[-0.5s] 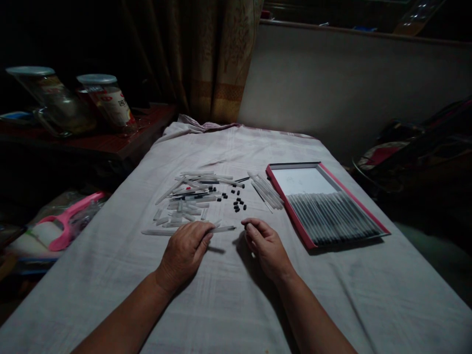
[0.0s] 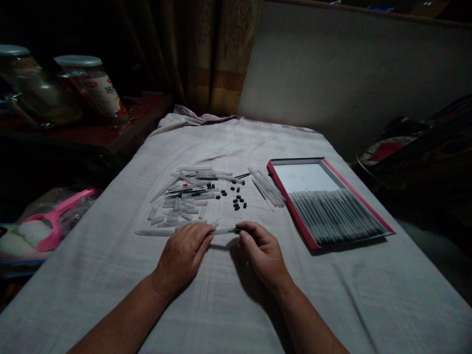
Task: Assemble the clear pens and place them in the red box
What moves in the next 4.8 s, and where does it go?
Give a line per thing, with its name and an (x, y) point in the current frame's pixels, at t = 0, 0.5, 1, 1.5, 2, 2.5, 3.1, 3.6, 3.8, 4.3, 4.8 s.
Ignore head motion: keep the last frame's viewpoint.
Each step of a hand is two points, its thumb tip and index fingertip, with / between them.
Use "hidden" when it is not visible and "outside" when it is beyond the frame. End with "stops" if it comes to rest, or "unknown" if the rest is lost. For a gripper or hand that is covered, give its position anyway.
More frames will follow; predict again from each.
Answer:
clear pen barrel: (223, 231) (223, 233) (223, 232) (223, 233) (222, 235) (224, 234) (224, 235) (227, 234) (231, 230) (243, 226) (253, 215)
black pen end plug: (237, 230) (238, 231) (239, 232) (237, 233) (237, 235) (239, 234) (236, 236) (240, 236) (244, 231) (260, 226) hidden
left hand: (211, 238)/(214, 232) (212, 237)/(215, 233) (211, 238)/(215, 231) (211, 238)/(214, 233) (211, 239)/(214, 233) (211, 239)/(214, 233) (215, 240)/(218, 234) (216, 237)/(220, 233) (221, 235)/(224, 232) (234, 231)/(234, 224) (205, 210)/(201, 210)
right hand: (239, 233)/(234, 230) (241, 234)/(235, 238) (241, 237)/(237, 232) (241, 237)/(236, 236) (240, 238)/(236, 235) (241, 238)/(236, 234) (238, 240)/(231, 235) (242, 235)/(234, 230) (247, 229)/(240, 230) (263, 219)/(254, 219) (285, 211)/(275, 215)

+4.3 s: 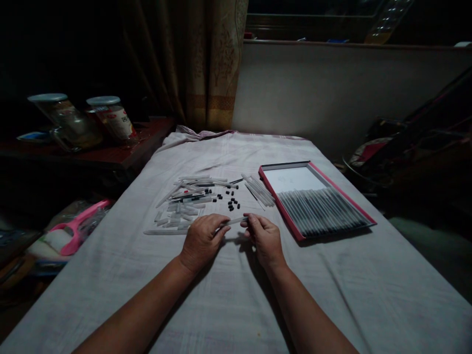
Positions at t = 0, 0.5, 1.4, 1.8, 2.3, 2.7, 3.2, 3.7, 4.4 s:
clear pen barrel: (235, 221) (243, 212) (229, 224) (228, 234) (229, 229) (335, 202) (331, 206) hidden hidden
clear pen cap: hidden hidden (206, 228) (215, 235) (214, 229) hidden hidden hidden hidden
left hand: (227, 225)/(227, 221) (203, 212)/(200, 212) (208, 231)/(210, 229) (211, 238)/(214, 237) (210, 234)/(212, 227) (210, 231)/(213, 227) (210, 232)/(213, 228) (208, 229)/(209, 234) (204, 226)/(209, 224)
right hand: (249, 213)/(244, 216) (267, 206)/(263, 212) (247, 215)/(246, 219) (240, 231)/(239, 234) (245, 229)/(242, 230) (345, 210)/(344, 208) (339, 217)/(334, 211) (260, 200)/(253, 193) (231, 197)/(229, 194)

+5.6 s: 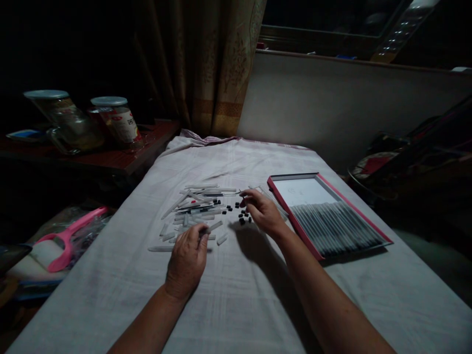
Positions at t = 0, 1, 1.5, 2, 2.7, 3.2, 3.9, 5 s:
clear pen barrel: (212, 227) (211, 230) (217, 227) (232, 244) (237, 245) (236, 245) stops
pen ink refill: (235, 194) (228, 220) hidden hidden hidden hidden hidden hidden
black pen end plug: hidden (249, 198) (250, 218) (252, 243) (253, 240) (250, 243) (251, 245) (249, 247)
left hand: (205, 235)/(207, 229) (204, 236)/(208, 230) (207, 235)/(212, 228) (222, 250)/(227, 242) (225, 253)/(230, 243) (226, 252)/(230, 245) stops
right hand: (245, 203)/(237, 196) (233, 229)/(222, 210) (248, 200)/(246, 201) (252, 242)/(250, 242) (250, 245)/(248, 242) (251, 249)/(244, 246) (250, 252)/(245, 247) (251, 253)/(247, 251)

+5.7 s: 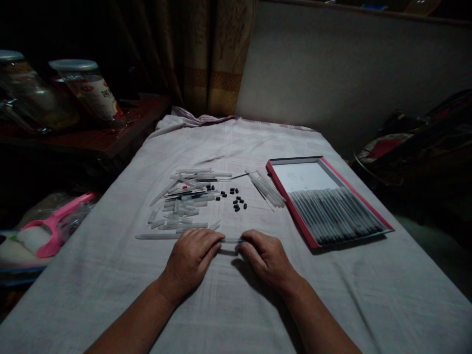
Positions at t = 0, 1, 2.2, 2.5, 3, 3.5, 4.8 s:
clear pen barrel: (230, 240) (236, 224) (245, 226) (239, 231) (233, 243) (248, 223) hidden
clear pen cap: (215, 225) (215, 225) (213, 223) (217, 230) (219, 243) (231, 218) hidden
left hand: (219, 245)/(224, 239) (214, 234)/(211, 224) (207, 231)/(213, 221) (210, 236)/(217, 229) (216, 248)/(219, 243) (216, 239)/(217, 223) (177, 216)/(172, 203)
right hand: (243, 242)/(241, 250) (257, 230)/(254, 234) (269, 230)/(265, 231) (263, 235)/(259, 234) (251, 246)/(244, 249) (271, 230)/(263, 229) (312, 198)/(304, 192)

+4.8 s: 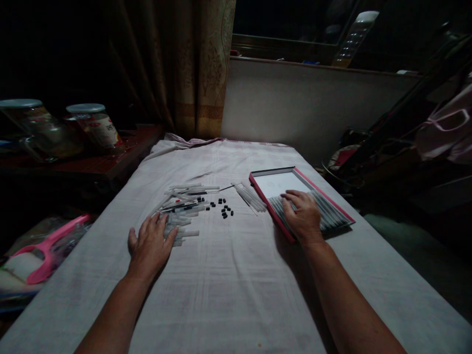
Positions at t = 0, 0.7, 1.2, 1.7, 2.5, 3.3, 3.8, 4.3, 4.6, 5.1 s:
clear pen barrel: (187, 234) (187, 234) (187, 234) (192, 235) (190, 227) (200, 231) (200, 230) (203, 233) stops
pen ink refill: (243, 199) (242, 200) (228, 205) (221, 209) (209, 220) hidden hidden hidden hidden hidden
black pen end plug: hidden hidden hidden hidden (222, 215) (226, 215) (213, 227) (211, 232) stops
left hand: (172, 226)/(167, 216) (182, 227)/(184, 213) (173, 224)/(177, 212) (188, 238)/(191, 235) (188, 232)/(190, 227) (198, 237)/(199, 234) (197, 238)/(198, 233) (200, 240)/(202, 237) stops
right hand: (285, 200)/(280, 197) (251, 206)/(252, 209) (237, 212)/(236, 214) (233, 205)/(235, 207) (227, 207)/(226, 213) (227, 218)/(225, 215) (214, 229)/(212, 229) (210, 230)/(215, 243) (212, 234)/(209, 232) (213, 234)/(213, 239)

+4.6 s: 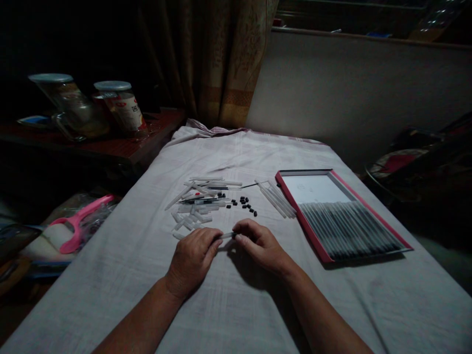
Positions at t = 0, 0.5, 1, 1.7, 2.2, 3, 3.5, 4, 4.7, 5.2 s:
clear pen barrel: (226, 235) (227, 238) (227, 237) (227, 238) (228, 239) (237, 251) (255, 230) (258, 224) (249, 234) (245, 243)
clear pen cap: hidden hidden hidden hidden hidden hidden hidden (220, 219) (227, 228) (230, 237)
left hand: (220, 242)/(222, 239) (221, 243)/(223, 240) (220, 242)/(222, 239) (220, 243)/(222, 240) (222, 244)/(223, 241) (234, 255)/(237, 251) (208, 221)/(208, 221) (224, 219)/(223, 215) (229, 226)/(218, 226) (238, 236)/(234, 236)
right hand: (234, 238)/(230, 234) (235, 238)/(235, 243) (237, 238)/(234, 241) (236, 237)/(236, 244) (237, 240)/(235, 244) (244, 250)/(241, 256) (277, 234)/(272, 235) (281, 235)/(275, 230) (271, 238)/(265, 237) (261, 250)/(253, 253)

